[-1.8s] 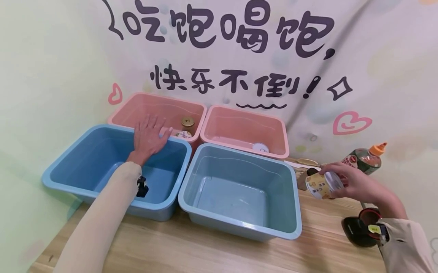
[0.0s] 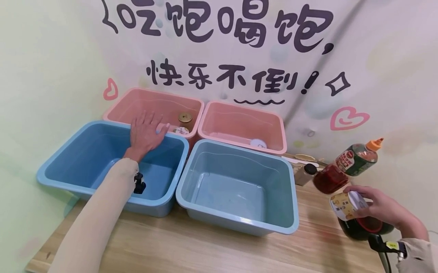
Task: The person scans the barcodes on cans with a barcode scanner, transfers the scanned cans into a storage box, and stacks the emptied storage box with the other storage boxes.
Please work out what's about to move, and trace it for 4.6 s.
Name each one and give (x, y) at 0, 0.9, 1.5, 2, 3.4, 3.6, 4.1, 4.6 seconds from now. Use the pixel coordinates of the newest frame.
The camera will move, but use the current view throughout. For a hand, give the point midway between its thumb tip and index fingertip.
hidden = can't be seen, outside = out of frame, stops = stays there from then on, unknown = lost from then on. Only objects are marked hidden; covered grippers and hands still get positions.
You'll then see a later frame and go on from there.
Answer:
small can with yellow label and white lid: (348, 205) (322, 169) (272, 134) (236, 130) (216, 137) (217, 136) (223, 139) (223, 139)
right hand: (347, 202) (321, 166) (270, 132) (233, 128) (216, 139) (220, 138) (231, 131) (259, 136)

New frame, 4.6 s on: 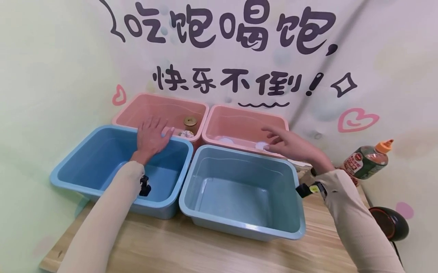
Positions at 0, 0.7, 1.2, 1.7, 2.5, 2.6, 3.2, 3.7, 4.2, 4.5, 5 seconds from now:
light grey-blue plastic storage box: (242, 193) (242, 193) (242, 193) (242, 193) (242, 193) (242, 193) (242, 193) (242, 193) (242, 193) (242, 193) (266, 194)
right hand: (261, 138) (292, 166) (295, 185) (293, 189) (296, 190) (298, 191) (306, 193) (310, 195) (310, 194) (312, 193) (325, 189)

